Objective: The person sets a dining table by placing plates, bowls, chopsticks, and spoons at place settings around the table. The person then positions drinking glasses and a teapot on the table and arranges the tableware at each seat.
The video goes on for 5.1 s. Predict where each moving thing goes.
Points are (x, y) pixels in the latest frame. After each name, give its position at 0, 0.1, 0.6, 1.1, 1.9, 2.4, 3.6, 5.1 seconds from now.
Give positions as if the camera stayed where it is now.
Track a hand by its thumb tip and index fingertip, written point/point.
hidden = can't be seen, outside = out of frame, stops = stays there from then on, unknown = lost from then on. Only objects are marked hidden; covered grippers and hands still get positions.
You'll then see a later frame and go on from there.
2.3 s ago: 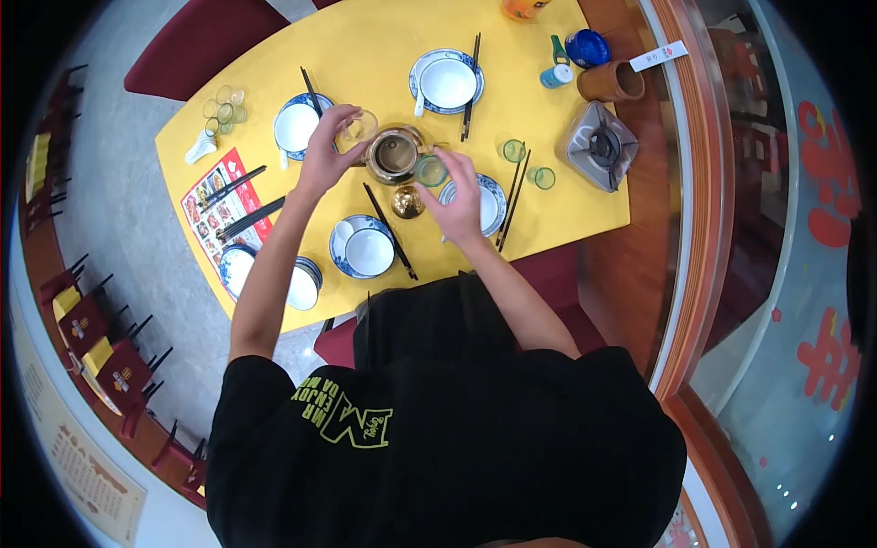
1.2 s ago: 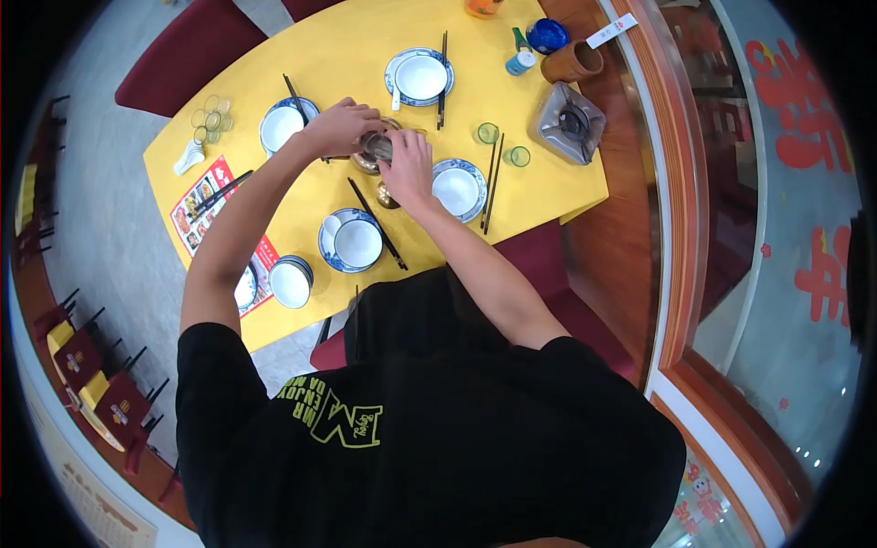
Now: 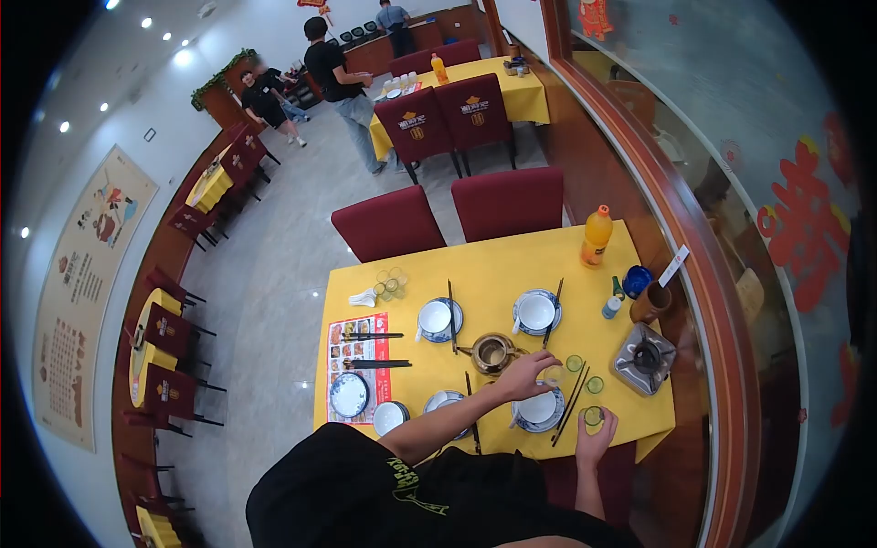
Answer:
yellowish drinking glass: (550, 374) (552, 376) (564, 355) (592, 342) stops
golden teapot lid: (491, 393) (491, 393) (491, 393) (491, 393) (490, 391) (484, 377) (492, 350) (492, 350)
left hand: (551, 387)/(559, 364) (554, 391)/(560, 369) (565, 369)/(572, 346) (590, 348)/(599, 332) (482, 374)/(481, 368) (463, 369)/(457, 362) (481, 351)/(469, 353) (568, 373)/(569, 349)
right hand: (583, 417)/(602, 409) (585, 419)/(603, 412) (594, 421)/(609, 411) (592, 409)/(610, 397) (501, 400)/(498, 389) (490, 379)/(488, 373) (512, 345)/(516, 341) (585, 391)/(602, 372)

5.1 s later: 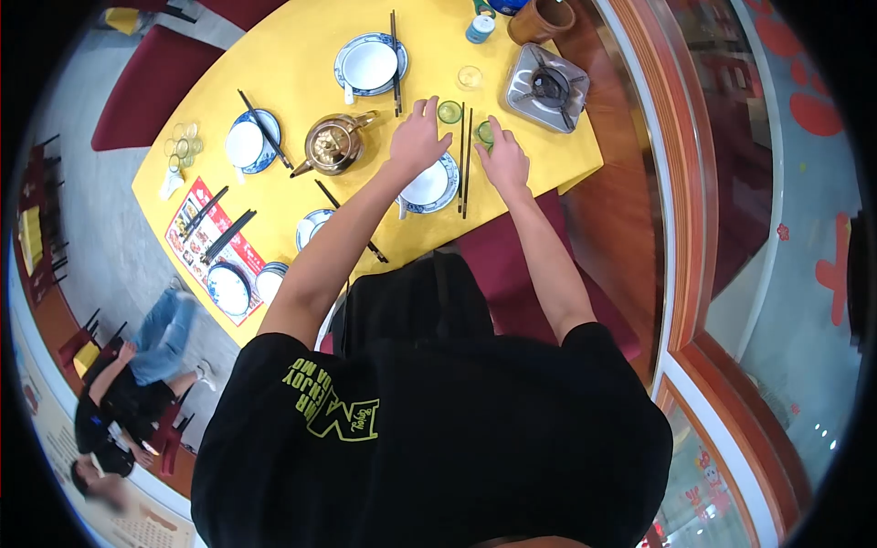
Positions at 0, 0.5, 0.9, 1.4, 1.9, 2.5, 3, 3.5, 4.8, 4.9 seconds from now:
yellowish drinking glass: (469, 78) (469, 78) (469, 78) (469, 77) (483, 95) (492, 117) stops
green drinking glass: (448, 112) (476, 115) (501, 140) stops
green drinking glass: (485, 133) (511, 128) stops
golden metal teapot: (333, 144) (333, 144) (333, 144) (333, 144) (333, 144) (333, 144) (331, 145) (343, 140) (367, 138) (367, 138)
golden teapot lid: (330, 144) (330, 144) (330, 144) (330, 144) (330, 144) (330, 144) (330, 143) (342, 138) (365, 136) (365, 136)
left hand: (448, 133)/(436, 100) (482, 127)/(475, 102) (504, 154)/(497, 129) (463, 85)/(464, 57) (488, 108)/(478, 84) (436, 164)/(436, 140) (318, 162)/(310, 164) (323, 145)/(311, 142) (381, 247)/(380, 240) (379, 247)/(377, 241)
right hand: (480, 147)/(495, 117) (505, 138)/(520, 117) (513, 151)/(529, 124) (516, 157)/(533, 137) (513, 156)/(531, 137) (495, 181)/(509, 158) (353, 141)/(352, 104) (355, 157)/(373, 150) unknown

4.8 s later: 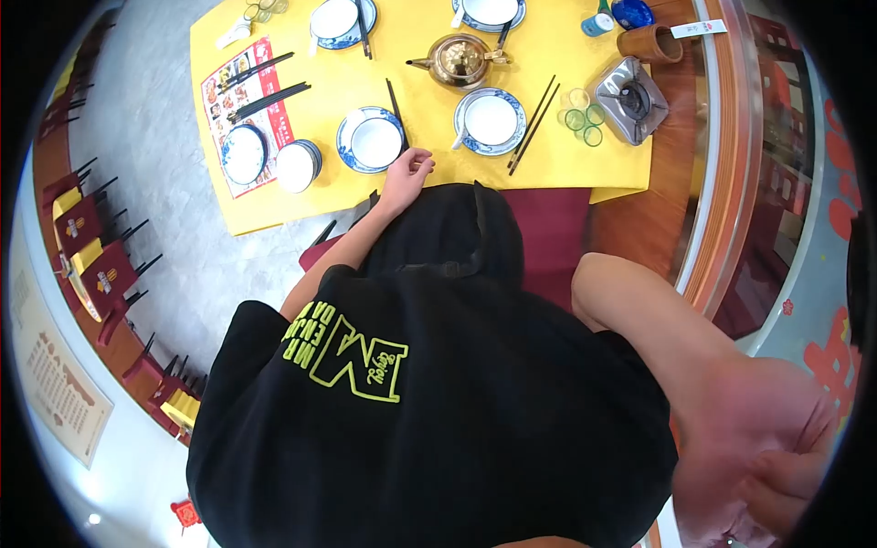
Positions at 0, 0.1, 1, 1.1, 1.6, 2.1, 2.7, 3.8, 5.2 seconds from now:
pair of black chopsticks: (397, 114) (397, 114) (398, 123) (405, 123) (390, 116) (372, 101) hidden hidden hidden
single black chopstick: hidden hidden hidden hidden hidden (387, 100) (403, 66) stops
pair of black chopsticks: (534, 123) (534, 123) (537, 124) (534, 117) (533, 119) (541, 125) (381, 93) (327, 57) hidden
left hand: (430, 161)/(429, 156) (428, 160)/(427, 155) (419, 169)/(407, 175) (422, 170)/(411, 178) (420, 152)/(420, 163) (402, 131)/(411, 139) (385, 131)/(409, 128) (338, 61)/(344, 59) (339, 62)/(339, 87)

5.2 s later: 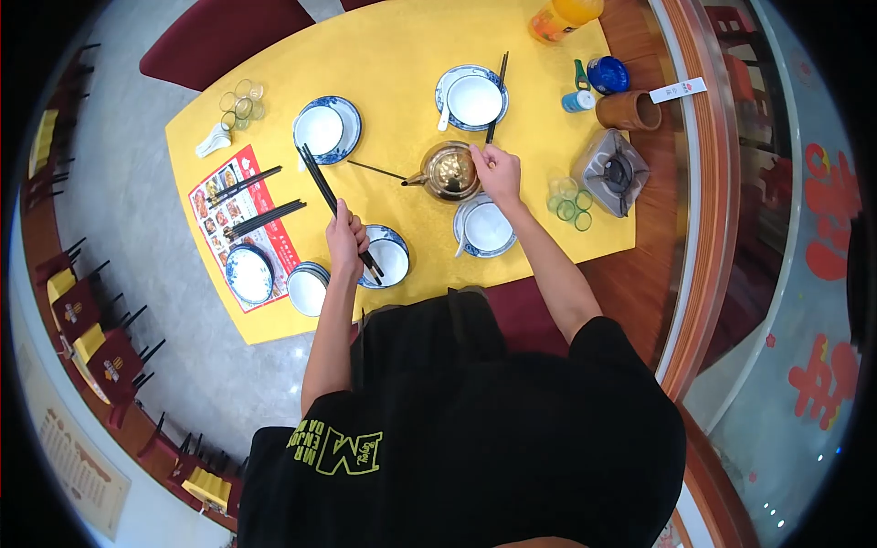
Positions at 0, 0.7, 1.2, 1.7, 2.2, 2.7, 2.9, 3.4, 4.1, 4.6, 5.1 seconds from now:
golden metal teapot: (451, 171) (370, 74) (370, 59) stops
golden teapot lid: (451, 169) (371, 68) (369, 54) stops
single black chopstick: (381, 171) (381, 171) (381, 171) (381, 171) (381, 171) (382, 168) (390, 187) hidden hidden hidden hidden
pair of black chopsticks: (497, 97) (497, 97) (497, 97) (494, 104) (412, 244) hidden hidden hidden hidden hidden hidden
left hand: (339, 198)/(345, 225) (355, 210)/(359, 235) (356, 218)/(366, 243) (371, 217)/(374, 240) (371, 222)/(384, 220) (312, 270)/(329, 288) (321, 268)/(340, 274) (354, 240)/(347, 238) (300, 212)/(299, 196) (271, 224)/(270, 213) (259, 222)/(259, 209)
right hand: (472, 147)/(487, 165) (398, 55)/(407, 71) (397, 41)/(410, 46) (480, 138)/(486, 141) (425, 260)/(429, 261) (407, 182)/(405, 172) (393, 197)/(389, 184) (358, 238)/(350, 203) (269, 179)/(282, 204) (280, 187)/(291, 217) (263, 216)/(269, 184)

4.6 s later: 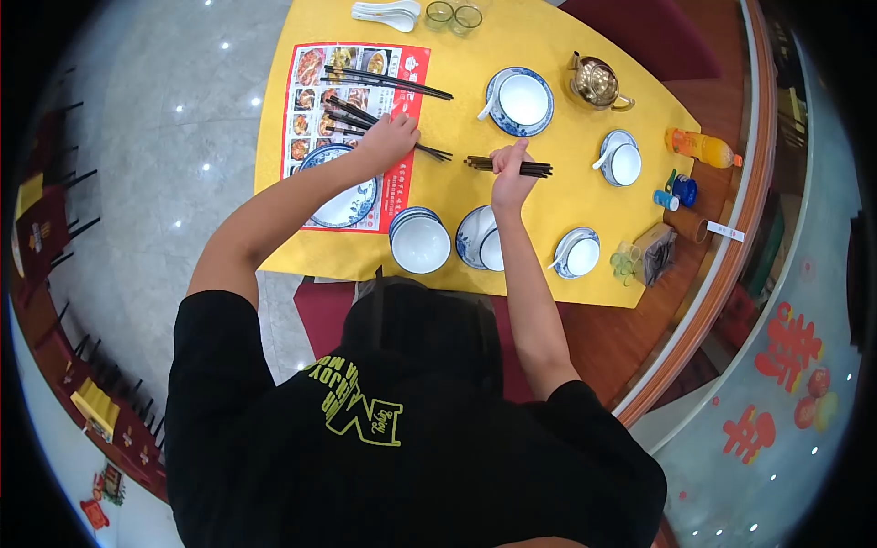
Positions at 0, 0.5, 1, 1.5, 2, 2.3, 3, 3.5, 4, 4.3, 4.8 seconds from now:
bundle of black chopsticks: (388, 132) (458, 134) (478, 150) (490, 150) (489, 117) (481, 128) (404, 86) (393, 82) (397, 84) stops
blue and white bowl: (495, 251) (495, 251) (495, 251) (495, 251) (495, 251) (495, 251) (495, 251) (498, 245) (544, 207) (548, 203) (551, 206)
left hand: (400, 145)/(407, 133) (443, 144)/(457, 132) (392, 105)/(398, 78) (380, 93)/(386, 84) (475, 145)/(480, 113) (488, 137)/(491, 123) (395, 91)/(404, 73) (385, 92)/(399, 69) (389, 98)/(409, 75) (441, 106)/(451, 74) (535, 147)/(530, 113)
right hand: (526, 139)/(506, 170) (482, 148)/(505, 123) (477, 135)/(475, 142) (493, 125)/(490, 132) (478, 93)/(484, 99) (465, 109)/(469, 118) (490, 149)/(511, 129) (478, 259)/(507, 224) (527, 214)/(558, 188) (541, 210)/(573, 193) (583, 254)/(615, 245)

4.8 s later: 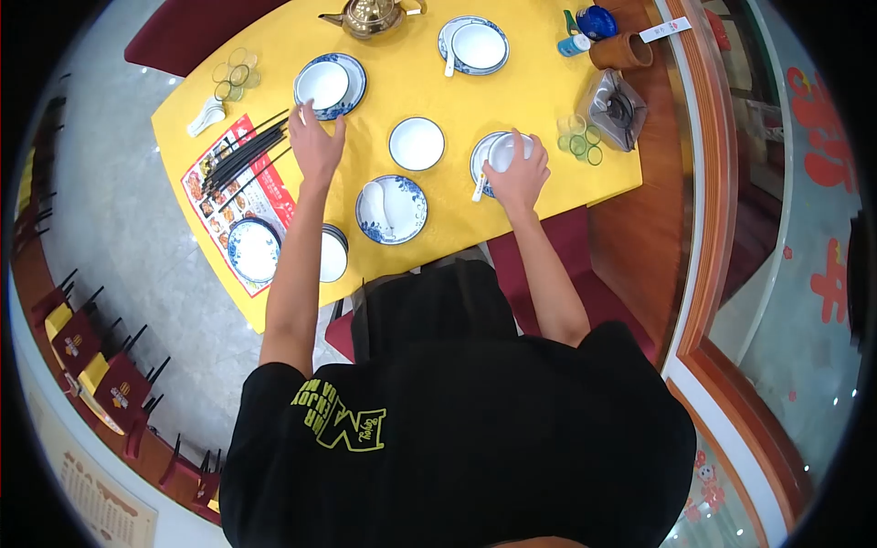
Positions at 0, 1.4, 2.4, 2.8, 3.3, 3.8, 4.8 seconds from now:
blue and white bowl: (321, 85) (419, 142) hidden hidden hidden hidden hidden
blue and white bowl: (478, 45) (447, 89) (418, 142) stops
white ceramic spoon: (309, 110) (309, 110) (329, 136) (376, 201) (383, 194) stops
white ceramic spoon: (451, 60) (451, 60) (451, 45) (503, 113) (490, 161) hidden hidden
left hand: (342, 116)/(311, 99) (435, 161)/(413, 112) (338, 155)/(335, 158) (380, 229)/(372, 226) (397, 217)/(377, 219) (398, 209)/(384, 216) (396, 197)/(391, 213)
right hand: (486, 165)/(516, 131) (441, 114)/(436, 61) (441, 48)/(460, 31) (507, 131)/(505, 114) (482, 182)/(489, 162) (482, 189)/(488, 178) (406, 207)/(397, 201)

